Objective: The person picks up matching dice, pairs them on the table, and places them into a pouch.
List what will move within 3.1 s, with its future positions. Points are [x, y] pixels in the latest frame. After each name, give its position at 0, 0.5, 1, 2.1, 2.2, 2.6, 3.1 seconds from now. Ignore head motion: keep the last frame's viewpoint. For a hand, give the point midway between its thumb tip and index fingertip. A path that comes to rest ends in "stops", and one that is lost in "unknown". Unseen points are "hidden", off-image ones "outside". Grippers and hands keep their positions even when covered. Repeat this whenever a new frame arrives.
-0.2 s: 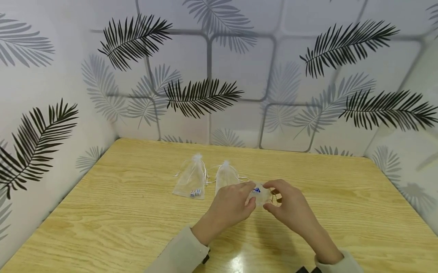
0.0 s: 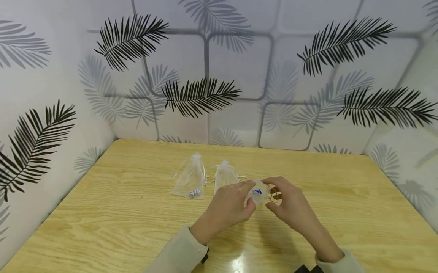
sheer white drawstring pouch: [259, 194] [260, 195] [258, 194] [257, 194] [259, 194] [261, 193] [269, 188]
left hand: [252, 187] [252, 184] [248, 182] [237, 180] [235, 179] [232, 177] [241, 171]
right hand: [262, 189] [267, 185] [271, 181] [292, 179] [298, 177] [302, 172] [309, 160]

